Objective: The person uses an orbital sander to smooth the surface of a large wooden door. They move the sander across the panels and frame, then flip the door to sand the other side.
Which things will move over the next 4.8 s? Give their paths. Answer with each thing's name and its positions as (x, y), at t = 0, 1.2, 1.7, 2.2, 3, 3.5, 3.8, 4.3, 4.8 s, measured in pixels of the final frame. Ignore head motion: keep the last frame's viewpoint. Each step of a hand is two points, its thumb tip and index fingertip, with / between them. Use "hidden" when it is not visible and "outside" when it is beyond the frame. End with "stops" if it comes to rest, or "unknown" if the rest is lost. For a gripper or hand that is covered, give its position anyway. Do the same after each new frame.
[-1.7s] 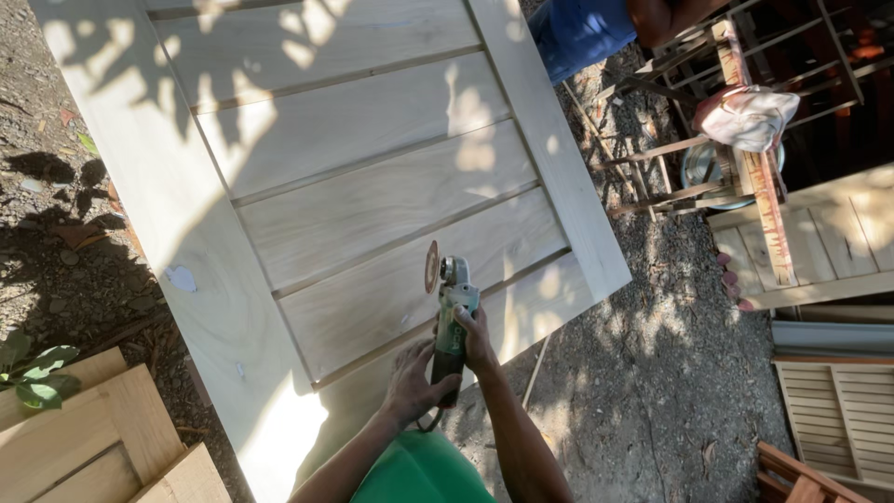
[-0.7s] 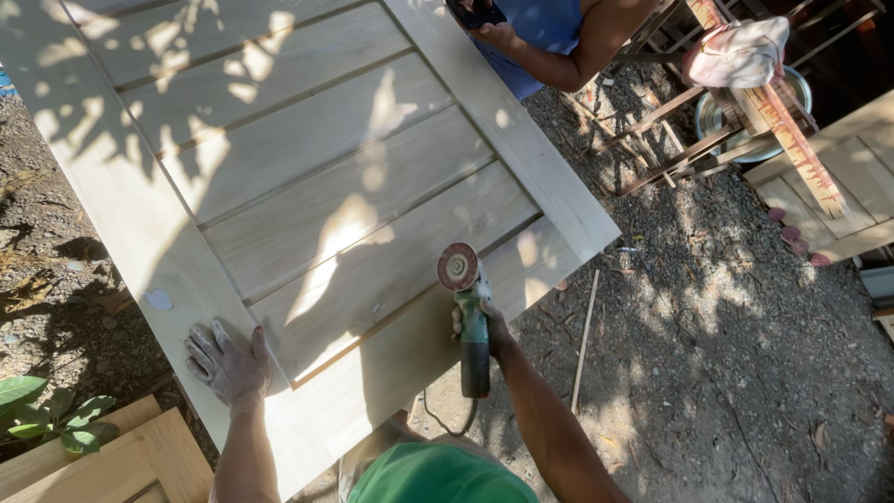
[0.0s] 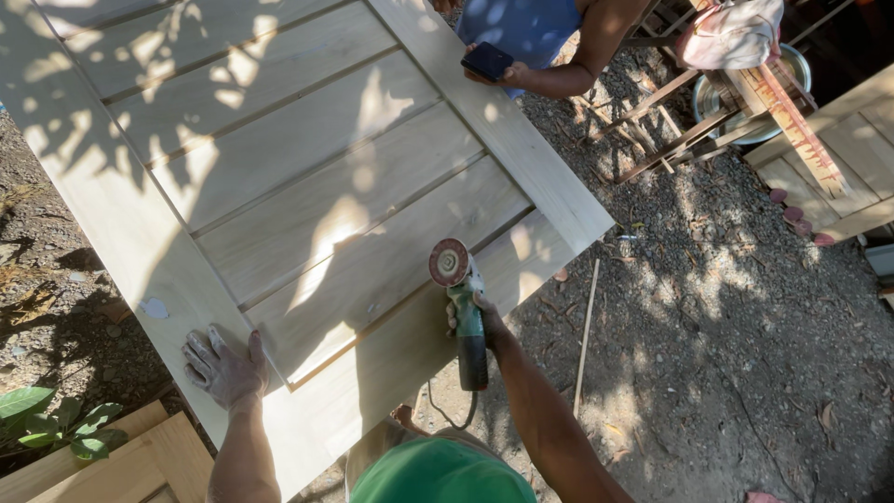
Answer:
green angle grinder with sanding disc: (465, 310) (465, 312) (464, 309) (462, 308) (430, 320) (316, 266) (301, 249) (288, 226) (280, 233)
left hand: (256, 333)/(207, 327) (258, 332)/(207, 328) (259, 328)/(210, 326) (256, 330)/(207, 327) (293, 336)/(241, 325) (340, 316)/(319, 295) (329, 303)/(290, 276) (278, 247)/(300, 248) (279, 233)/(305, 247)
right hand: (478, 290)/(450, 296) (472, 294)/(450, 299) (473, 293)/(450, 298) (469, 292)/(447, 297) (428, 300)/(416, 308) (313, 260)/(309, 263) (294, 251)/(306, 245) (278, 253)/(297, 207) (274, 253)/(290, 212)

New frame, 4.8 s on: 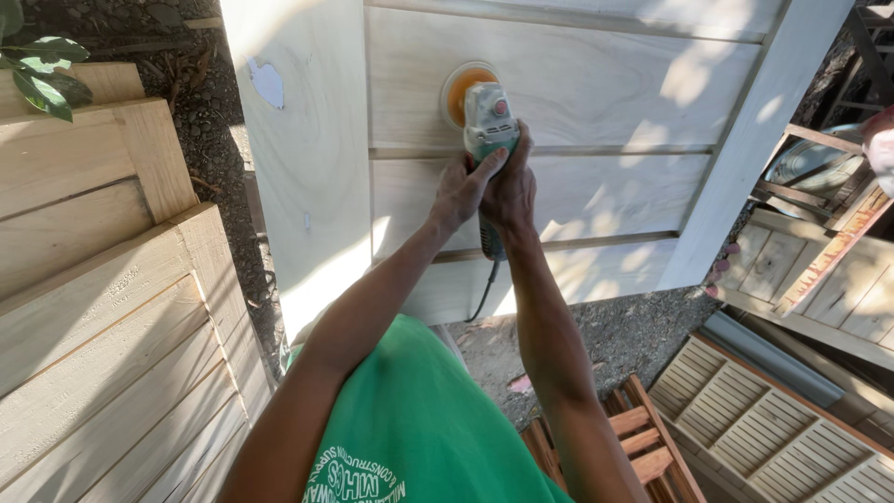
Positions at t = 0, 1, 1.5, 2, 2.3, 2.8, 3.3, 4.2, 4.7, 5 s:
green angle grinder with sanding disc: (489, 136) (534, 115) (423, 75) (412, 82) (410, 150) (409, 123) (435, 53) (606, 93) (505, 93) (638, 104)
left hand: (500, 155)/(495, 164) (541, 125)/(524, 136) (423, 81)/(430, 98) (412, 90)/(418, 107) (411, 164)/(415, 173) (410, 137)/(416, 147) (431, 59)/(436, 78) (413, 72)/(405, 18) (374, 53)/(384, 4) (442, 90)/(407, 26)
right hand: (466, 157)/(520, 120) (505, 129)/(562, 100) (398, 91)/(456, 51) (386, 100)/(447, 63) (386, 171)/(445, 136) (388, 146)/(445, 110) (399, 72)/(465, 40) (576, 109)/(642, 83) (491, 114)/(549, 65) (613, 117)/(672, 89)

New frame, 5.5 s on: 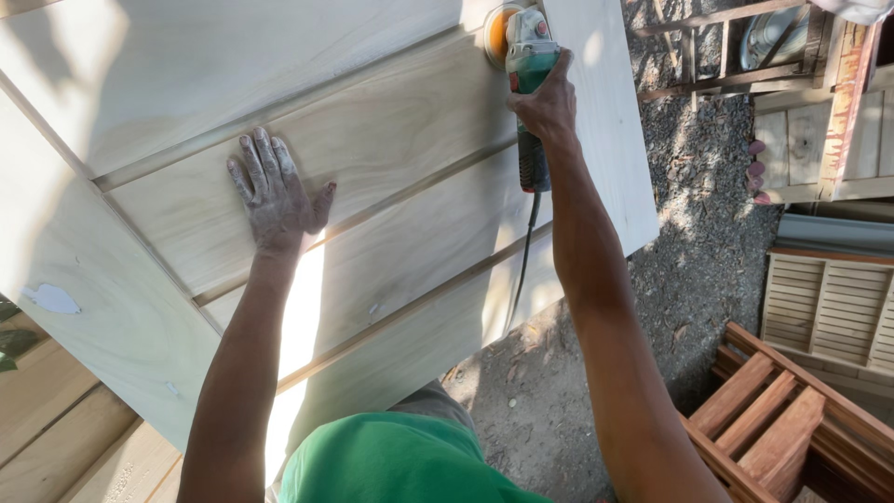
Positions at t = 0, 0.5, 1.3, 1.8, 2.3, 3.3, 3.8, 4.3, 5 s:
green angle grinder with sanding disc: (532, 70) (544, 70) (454, 172) (420, 175) (537, 109) (234, 274) (238, 273) (338, 219) (217, 222)
left hand: (331, 179)/(270, 138) (340, 185)/(298, 129) (249, 226)/(156, 203) (262, 214)/(172, 192) (386, 192)/(350, 154) (256, 294)/(273, 284) (255, 300)/(268, 288) (346, 248)/(352, 241) (229, 250)/(254, 244)
right hand: (513, 100)/(557, 52) (524, 94)/(575, 52) (442, 199)/(483, 148) (418, 205)/(450, 149) (517, 135)/(566, 89) (246, 310)/(242, 238) (240, 311)/(251, 240) (325, 248)/(357, 196) (219, 263)/(232, 187)

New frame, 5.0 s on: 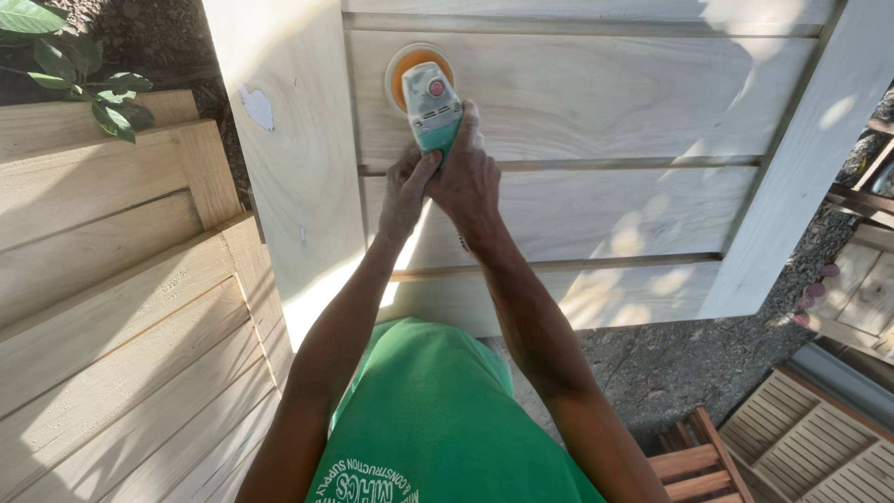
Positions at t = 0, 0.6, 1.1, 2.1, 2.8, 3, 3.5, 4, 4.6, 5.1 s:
green angle grinder with sanding disc: (437, 123) (490, 111) (692, 111) (790, 123) (640, 165) (604, 173) (731, 188) (487, 166) (400, 192) (393, 147)
left hand: (433, 154)/(446, 157) (487, 143)/(497, 144) (516, 114)/(498, 57) (460, 98)/(396, 29) (487, 156)/(471, 81) (466, 141)/(434, 69) (508, 161)/(483, 96) (475, 201)/(482, 201) (392, 222)/(406, 218) (378, 171)/(393, 168)
right hand: (419, 161)/(475, 100) (483, 147)/(537, 89) (660, 133)/(736, 90) (753, 140)/(835, 113) (616, 186)/(682, 153) (590, 200)/(651, 157) (697, 198)/(766, 181) (473, 202)/(527, 149) (388, 224)/(436, 175) (372, 169)/(426, 125)

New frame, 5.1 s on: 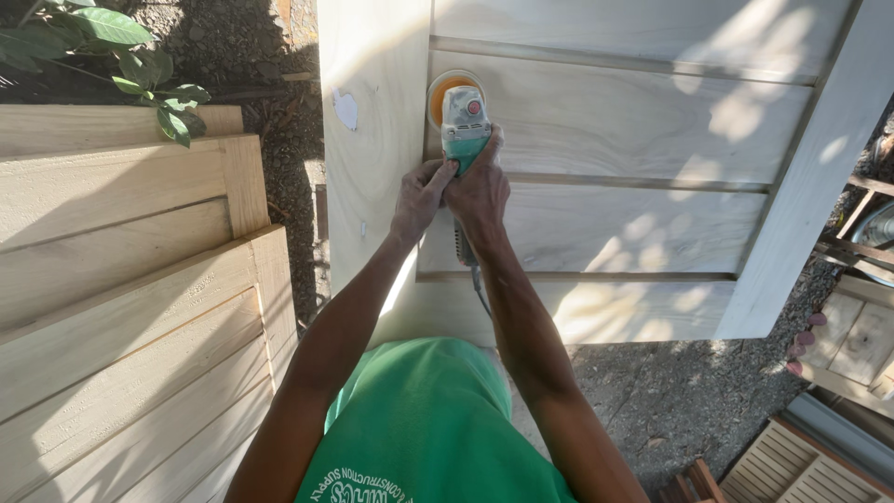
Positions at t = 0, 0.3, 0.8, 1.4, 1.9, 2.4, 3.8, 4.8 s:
green angle grinder with sanding disc: (465, 141) (470, 90) (456, 211) (541, 374) (497, 431) (391, 450) outside (340, 482)
black power cord: (479, 293) (479, 293) (479, 293) (479, 293) (397, 473) (248, 438) (566, 456) (526, 299)
left hand: (451, 161)/(459, 163) (453, 113)/(461, 120) (440, 232)/(443, 226) (421, 371)/(401, 330) (399, 442)/(407, 430) (262, 432)/(268, 429) (668, 491)/(666, 479) (667, 312)/(657, 318)
right hand: (446, 160)/(499, 123) (445, 105)/(503, 74) (434, 224)/(490, 200) (531, 380)/(560, 349) (513, 423)/(501, 395) (407, 449)/(420, 420) outside outside/(357, 493)

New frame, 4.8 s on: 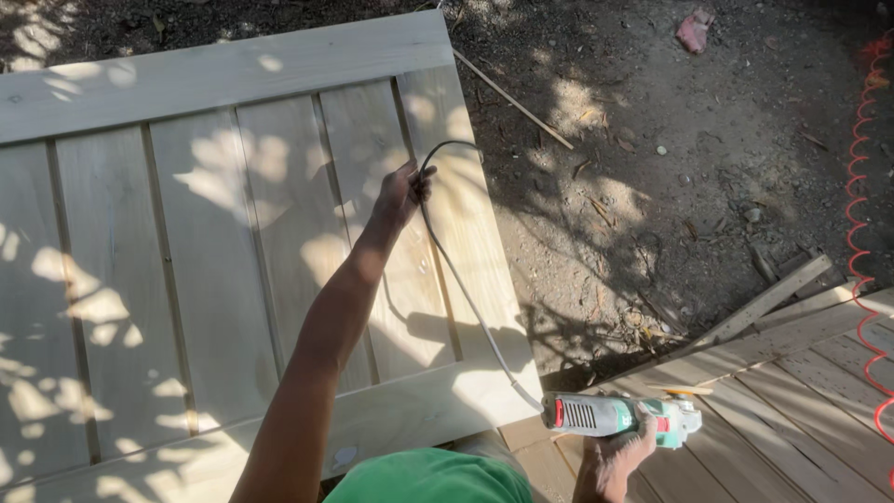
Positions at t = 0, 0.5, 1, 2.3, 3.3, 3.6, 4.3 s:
green angle grinder with sanding disc: (624, 416) (614, 349) (610, 323) (322, 375) (270, 391) (237, 399) (229, 401)
black power cord: (450, 268) (455, 200) (383, 174) (464, 198) stops
left hand: (412, 163)/(421, 167) (456, 28)/(460, 33) outside (296, 433)/(254, 423) (281, 399)/(308, 389) (244, 405)/(274, 399) (233, 409)/(266, 401)
right hand: (641, 408)/(638, 395) (629, 341)/(622, 335) (621, 313)/(615, 308) (325, 389)/(310, 348) (281, 413)/(265, 369) (251, 417)/(230, 373) (244, 419)/(222, 377)

